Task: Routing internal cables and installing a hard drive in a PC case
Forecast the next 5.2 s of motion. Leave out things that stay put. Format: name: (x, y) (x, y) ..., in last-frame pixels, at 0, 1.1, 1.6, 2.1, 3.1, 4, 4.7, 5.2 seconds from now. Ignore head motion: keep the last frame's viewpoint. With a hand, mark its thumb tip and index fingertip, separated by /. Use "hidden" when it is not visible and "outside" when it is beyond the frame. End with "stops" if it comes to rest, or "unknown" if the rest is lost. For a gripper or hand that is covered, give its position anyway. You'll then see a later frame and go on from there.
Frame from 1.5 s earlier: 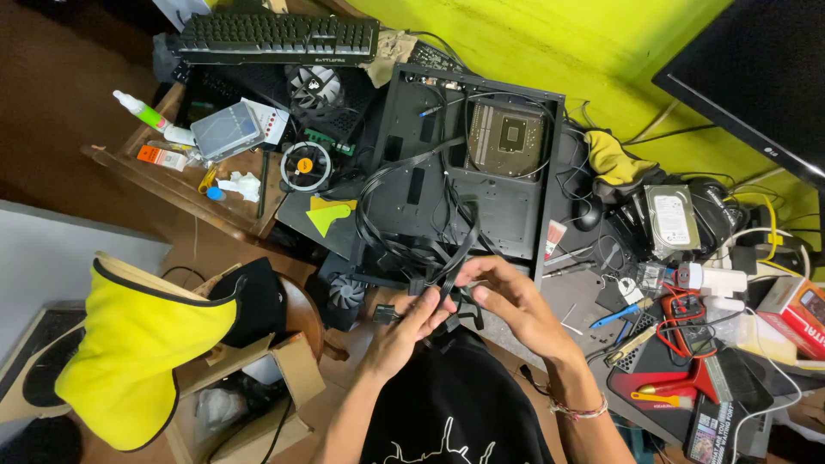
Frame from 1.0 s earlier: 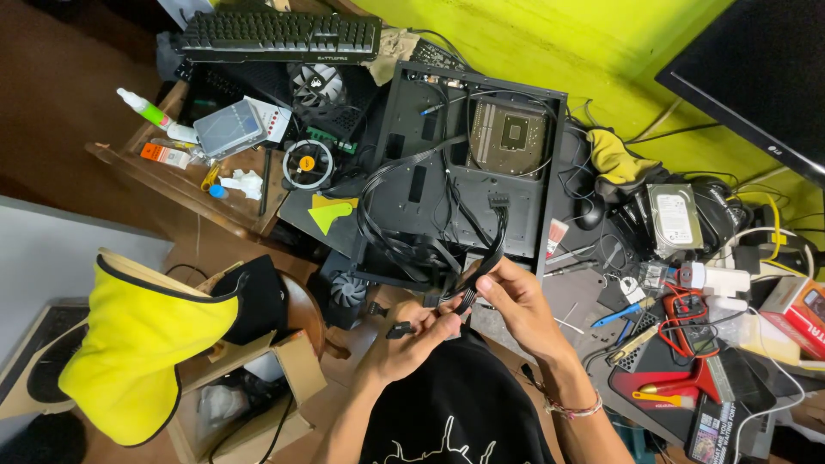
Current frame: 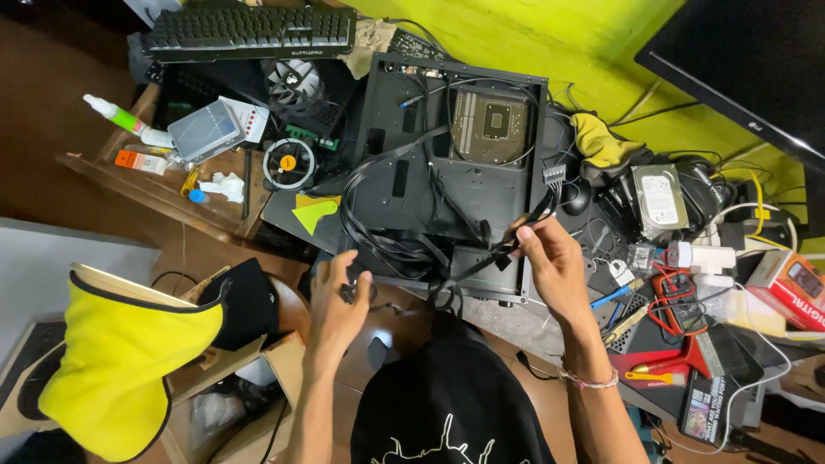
black flat power cable with connectors: (496, 254) (594, 185) (604, 168) (559, 168) stops
black flat power cable with connectors: hidden hidden hidden hidden (445, 299) (557, 272) (572, 224) (581, 216)
left hand: (366, 275)/(355, 257) (640, 70)/(646, 58) (535, 174)/(521, 152) (545, 229)/(550, 233) (434, 314)/(420, 300) (482, 284)/(479, 278) (510, 213)/(503, 224) (550, 247)/(540, 244)
right hand: (523, 228)/(515, 228) (621, 192)/(555, 231) (665, 121)/(638, 142) (560, 170)/(571, 176) (463, 293)/(460, 293) (576, 253)/(566, 275) (602, 230)/(594, 227) (593, 219)/(605, 189)

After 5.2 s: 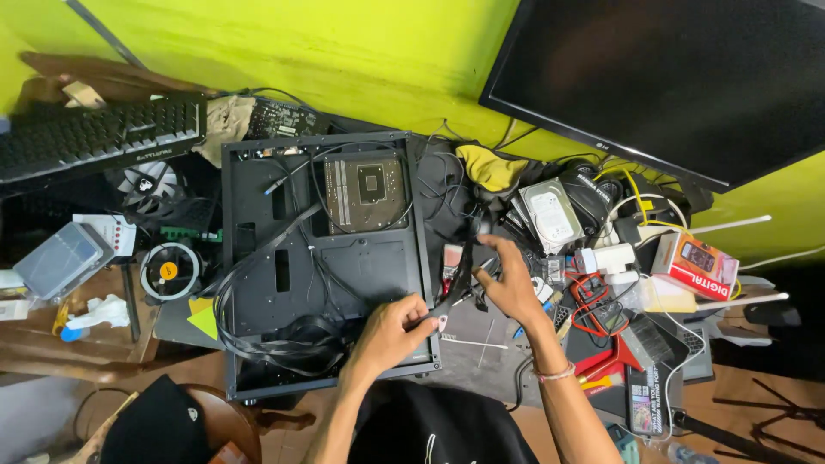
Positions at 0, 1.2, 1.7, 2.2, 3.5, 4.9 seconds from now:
black flat power cable with connectors: (467, 268) (490, 280) (490, 280) (490, 280) hidden hidden
silver hard drive with white label: (550, 214) (550, 214) (550, 214) (550, 214) (512, 266) (493, 277)
left hand: (432, 322)/(422, 321) (413, 236)/(466, 237) (420, 208)/(476, 203) (458, 204)/(501, 205) (502, 307)/(488, 301) (538, 218)/(512, 201)
right hand: (475, 273)/(479, 240) (508, 303)/(504, 305) (486, 291)/(471, 263) (531, 270)/(515, 240) (500, 289)/(532, 245) (550, 224)/(567, 230)

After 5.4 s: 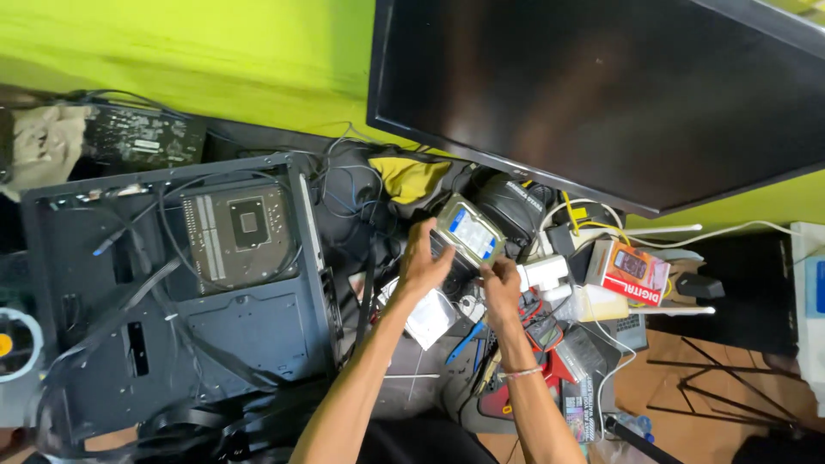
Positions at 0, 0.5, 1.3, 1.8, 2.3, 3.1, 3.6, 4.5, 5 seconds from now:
black drive cage with blue-label hard drive: (468, 235) (442, 278) (236, 431) outside outside outside outside outside outside
left hand: (452, 251)/(436, 221) (428, 327)/(433, 296) (205, 457)/(205, 406) outside outside outside outside outside outside
right hand: (484, 265)/(492, 260) (483, 300)/(478, 277) (344, 379)/(334, 342) outside outside outside (150, 431)/(172, 437) (182, 407)/(184, 433) outside

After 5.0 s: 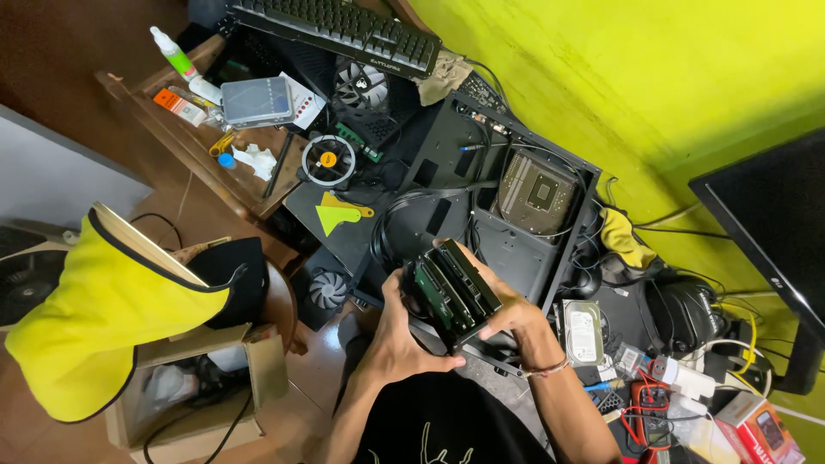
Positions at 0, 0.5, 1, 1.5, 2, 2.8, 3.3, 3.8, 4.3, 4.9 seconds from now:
looped bundle of black ribbon cables: (385, 232) (385, 232) (385, 232) (391, 235) (408, 216) (440, 210) (454, 220) (457, 220) (451, 225) (451, 225)
black drive cage with blue-label hard drive: (450, 295) (451, 298) (485, 264) (478, 285) (425, 307) (396, 295) (397, 289) (411, 285) (392, 281) (390, 285)
left hand: (462, 366)/(408, 266) (426, 345)/(420, 259) (372, 302)/(365, 285) (402, 269)/(403, 274) (414, 243)/(408, 258) (449, 251)/(437, 260) (440, 242)/(436, 244) (440, 233)/(425, 222) (390, 262)/(383, 256) (389, 304)/(395, 264)
right hand: (486, 344)/(438, 241) (476, 317)/(439, 250) (491, 286)/(504, 218) (490, 320)/(505, 251) (434, 352)/(442, 286) (399, 328)/(395, 271) (407, 320)/(396, 266) (424, 316)/(413, 271) (398, 313)/(400, 269) (393, 310)/(399, 268)

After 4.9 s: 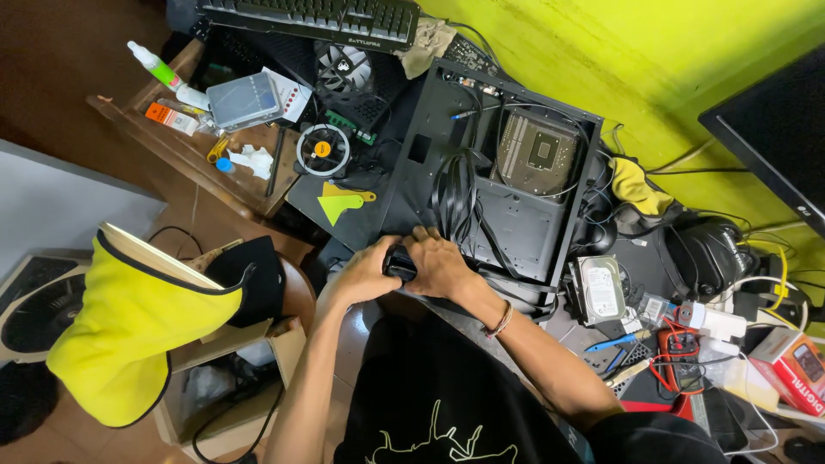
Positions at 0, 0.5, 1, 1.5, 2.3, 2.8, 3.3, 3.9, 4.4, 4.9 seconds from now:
looped bundle of black ribbon cables: (454, 193) (454, 193) (454, 193) (454, 193) (454, 193) (454, 193) (450, 200) (471, 207) (463, 203) (455, 201)
black drive cage with blue-label hard drive: (400, 263) (398, 261) (402, 259) (411, 259) (424, 271) (421, 273) (423, 273) (422, 267) (424, 271) (424, 275)
left hand: (400, 281)/(402, 242) (409, 268)/(400, 248) (407, 265)/(404, 245) (411, 276)/(406, 257) (415, 271)/(409, 256) (411, 271)/(403, 256) (411, 273)/(406, 258) (407, 267)/(401, 255) (416, 273)/(407, 257) (433, 285)/(418, 266)
right hand: (407, 287)/(407, 246) (416, 287)/(412, 256) (417, 291)/(406, 244) (418, 278)/(402, 252) (481, 299)/(465, 286) (475, 287)/(472, 278) (444, 270)/(460, 255) (466, 271)/(474, 257) (457, 265)/(465, 249) (469, 299)/(477, 285)

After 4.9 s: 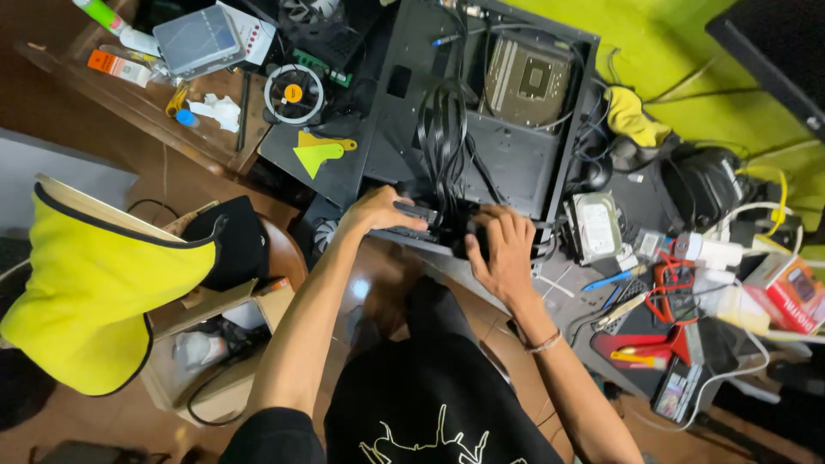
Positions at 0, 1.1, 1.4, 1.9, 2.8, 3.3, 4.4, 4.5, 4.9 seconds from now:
black drive cage with blue-label hard drive: (415, 217) (406, 232) (405, 224) (409, 216) (411, 162) (414, 168) (400, 205) (398, 212) (402, 214)
left hand: (426, 226)/(408, 209) (421, 238)/(407, 204) (415, 229)/(405, 212) (418, 214)/(412, 202) (381, 136)/(385, 144) (397, 145)/(391, 151) (404, 167)/(387, 189) (400, 197)/(386, 201) (374, 205)/(383, 199)
right hand: (466, 236)/(473, 221) (468, 240)/(471, 234) (470, 236)/(471, 229) (478, 222)/(478, 216) (432, 218)/(438, 204) (406, 234)/(434, 221) (415, 242)/(420, 202) (415, 245)/(419, 204) (414, 248)/(416, 215)

